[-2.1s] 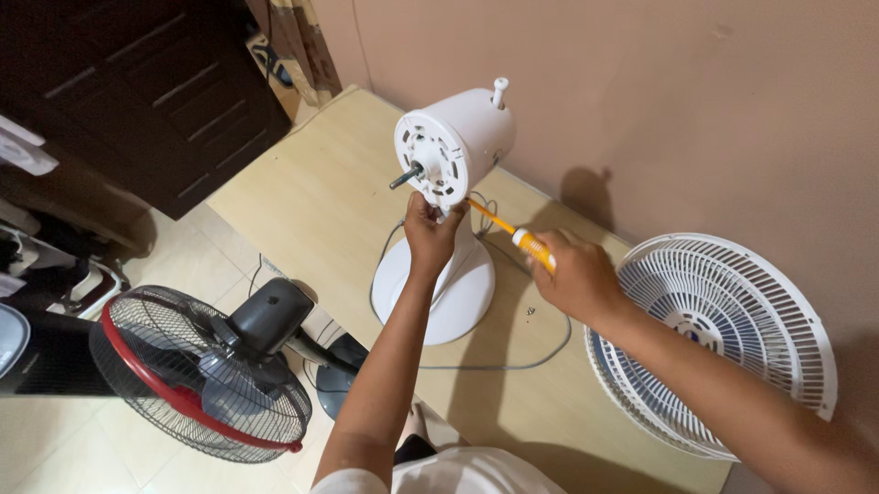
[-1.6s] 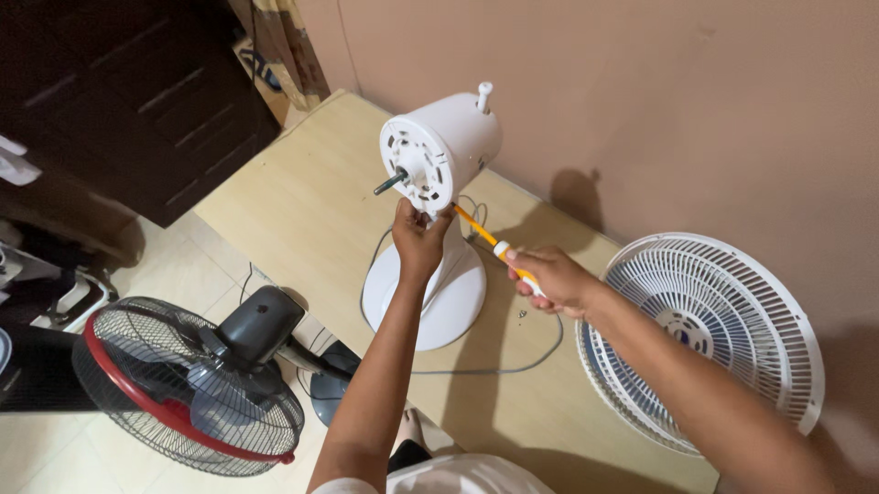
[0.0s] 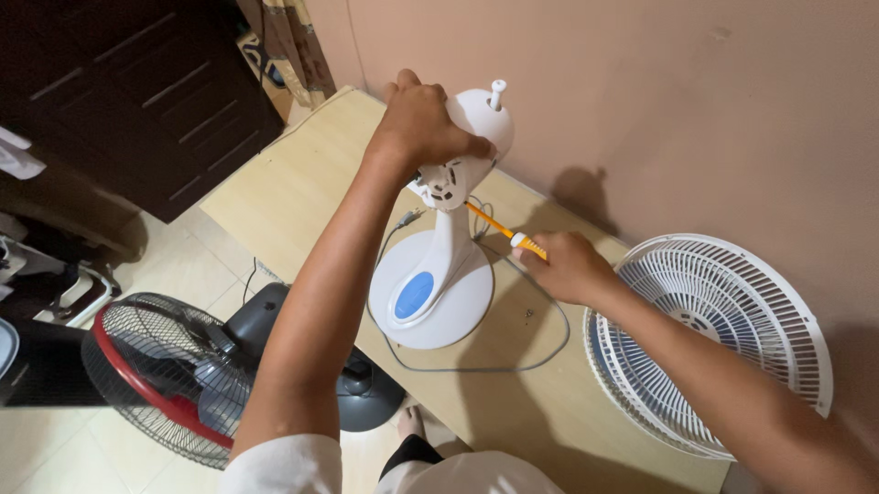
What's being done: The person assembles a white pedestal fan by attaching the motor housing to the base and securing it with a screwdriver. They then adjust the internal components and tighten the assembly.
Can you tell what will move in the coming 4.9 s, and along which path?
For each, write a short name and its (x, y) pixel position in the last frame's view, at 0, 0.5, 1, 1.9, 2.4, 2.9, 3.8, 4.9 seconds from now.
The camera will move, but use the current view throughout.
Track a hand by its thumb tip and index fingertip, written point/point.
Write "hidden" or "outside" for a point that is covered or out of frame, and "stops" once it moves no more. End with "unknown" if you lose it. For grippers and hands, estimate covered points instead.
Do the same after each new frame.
white pedestal fan body with motor housing: (449, 187) (447, 178) (451, 181) (445, 171) (446, 173) (446, 173) (446, 173) (447, 165)
orange and white screwdriver: (521, 240) (539, 243) (554, 318) (531, 337) (495, 369) (472, 356) (471, 314) (448, 199)
small metal screw: hidden hidden hidden hidden (446, 284) (413, 266) (455, 205) (416, 127)
left hand: (488, 158)/(439, 124) (328, 65)/(345, 37) (472, 207)/(467, 190) (448, 215)/(407, 191) (428, 270)/(432, 262) (403, 259)/(410, 255) (409, 210)/(440, 210) (447, 182)/(399, 101)
right hand: (514, 250)/(538, 260) (541, 258)/(549, 266) (553, 329)/(543, 337) (528, 349)/(517, 349) (495, 387)/(484, 382) (465, 375)/(466, 365) (458, 348)/(476, 323) (447, 237)/(463, 204)

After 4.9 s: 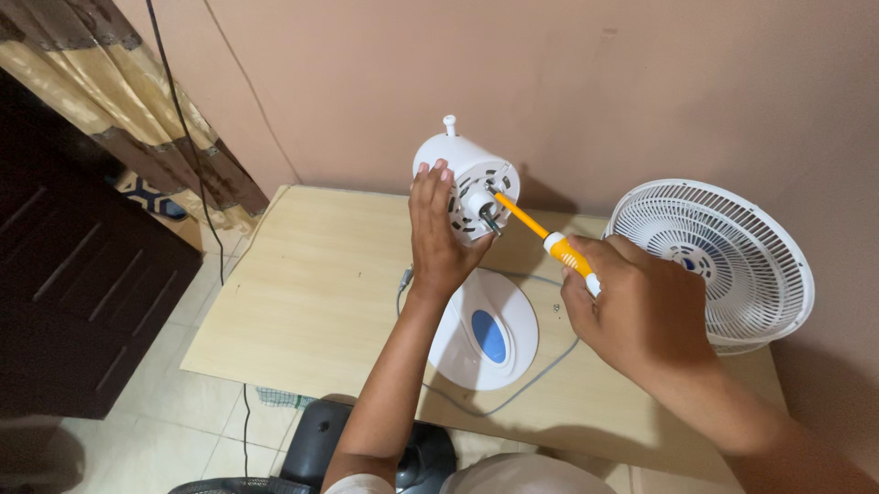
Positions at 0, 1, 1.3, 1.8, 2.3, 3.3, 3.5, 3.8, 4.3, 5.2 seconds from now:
orange and white screwdriver: (554, 243) (554, 241) (548, 240) (546, 237) (537, 233) (523, 215) (522, 207) (518, 208) (513, 211) (519, 216)
small metal screw: (492, 191) (492, 189) (485, 188) (485, 185) (484, 182) (474, 180) (471, 178) stops
right hand: (572, 277)/(569, 242) (572, 277)/(570, 239) (567, 271)/(564, 238) (564, 271)/(563, 234) (554, 267)/(555, 230) (549, 269)/(541, 230) (550, 256)/(552, 219) (551, 269)/(545, 209) (530, 272)/(533, 219) (547, 272)/(537, 225)

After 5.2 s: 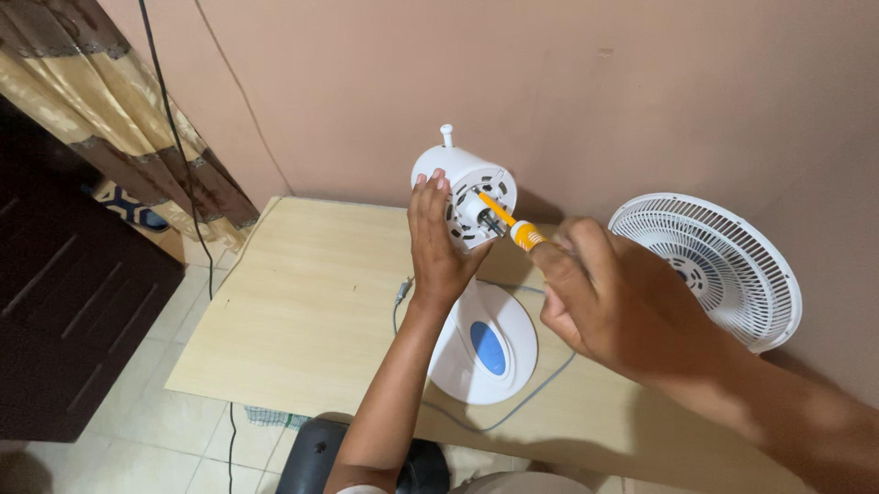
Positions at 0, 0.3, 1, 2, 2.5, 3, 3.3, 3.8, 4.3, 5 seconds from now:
orange and white screwdriver: (523, 233) (528, 226) (525, 227) (534, 227) (532, 237) (532, 240) (534, 249) (542, 247) stops
right hand: (551, 290)/(541, 243) (541, 279)/(560, 233) (548, 280)/(565, 235) (558, 292)/(583, 233) (563, 301)/(571, 248) (546, 298)/(572, 257) (549, 299)/(556, 265) (567, 298)/(577, 265) (566, 293)/(580, 267) (565, 279)/(581, 239)

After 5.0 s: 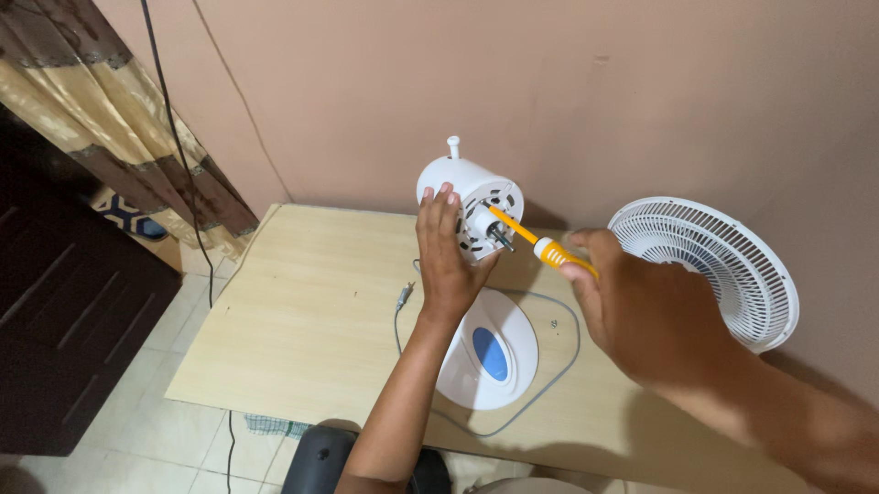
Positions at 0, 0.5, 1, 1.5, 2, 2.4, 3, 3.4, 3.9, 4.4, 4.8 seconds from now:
orange and white screwdriver: (545, 248) (542, 257) (539, 266) (547, 255) (544, 256) (543, 259) (543, 257) (539, 259) (549, 245) (544, 252) (544, 253)
right hand: (570, 283)/(584, 244) (568, 267)/(561, 272) (570, 288)/(551, 269) (575, 285)/(583, 261) (566, 308)/(570, 270) (565, 309)/(577, 268) (562, 264)/(556, 277) (550, 278)/(549, 275) (573, 280)/(577, 244) (567, 293)/(571, 264) (567, 286)/(574, 271)

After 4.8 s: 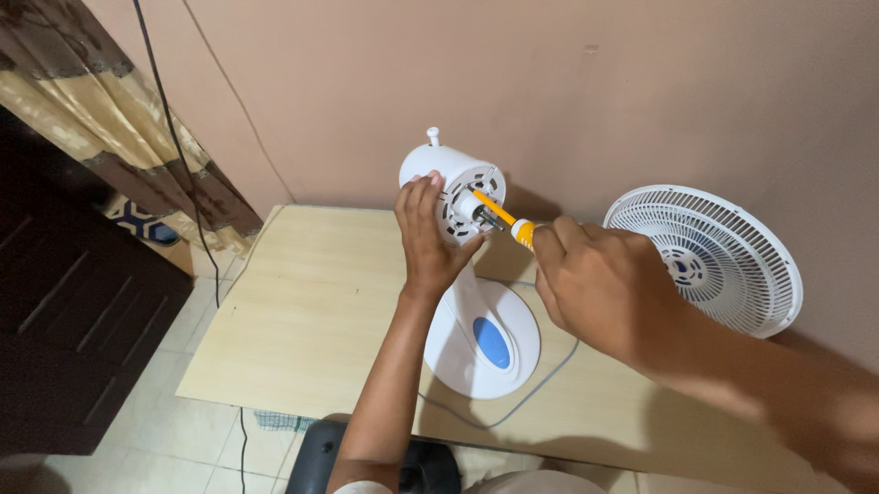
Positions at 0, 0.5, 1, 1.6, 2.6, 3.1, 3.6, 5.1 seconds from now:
orange and white screwdriver: (522, 231) (531, 230) (537, 231) (598, 244) (656, 365) (648, 349) (622, 358) (562, 256)
small metal screw: hidden hidden hidden hidden hidden hidden (550, 324) (491, 202)
left hand: (487, 235)/(439, 179) (487, 240)/(443, 182) (485, 238)/(447, 185) (493, 245)/(438, 177) (550, 318)/(549, 316) (543, 331)/(543, 332) (540, 320)/(548, 317) (489, 217)/(497, 210)
right hand: (545, 261)/(552, 247) (566, 251)/(553, 229) (555, 247)/(566, 236) (620, 274)/(629, 241) (677, 382)/(668, 376) (669, 362)/(658, 359) (654, 369)/(635, 361) (590, 297)/(588, 261)

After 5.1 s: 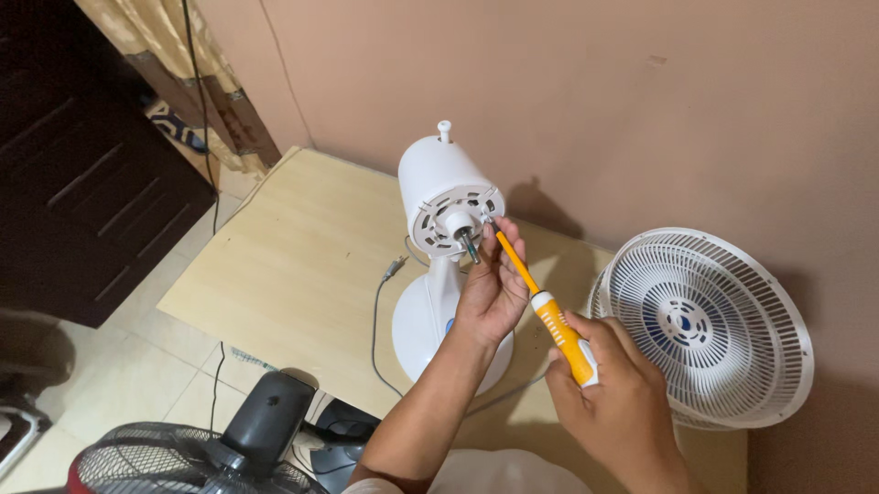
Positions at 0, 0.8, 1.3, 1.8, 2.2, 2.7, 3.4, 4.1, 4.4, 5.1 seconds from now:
orange and white screwdriver: (543, 302) (542, 290) (549, 292) (545, 285) (546, 283) (546, 283) (551, 285) (550, 281) (555, 278) (559, 273)
left hand: (487, 231)/(498, 224) (504, 255)/(524, 242) (508, 268)/(517, 265) (476, 256)/(398, 199) (469, 251)/(463, 231) (472, 247)/(467, 230) (474, 250)/(428, 205) stops
right hand: (558, 355)/(569, 316) (559, 342)/(572, 307) (558, 337)/(572, 304) (555, 329)/(569, 295) (558, 326)/(571, 291) (556, 325)/(570, 292) (563, 326)/(573, 292) (576, 308)/(570, 290) (573, 318)/(594, 297) (588, 293)/(586, 285)

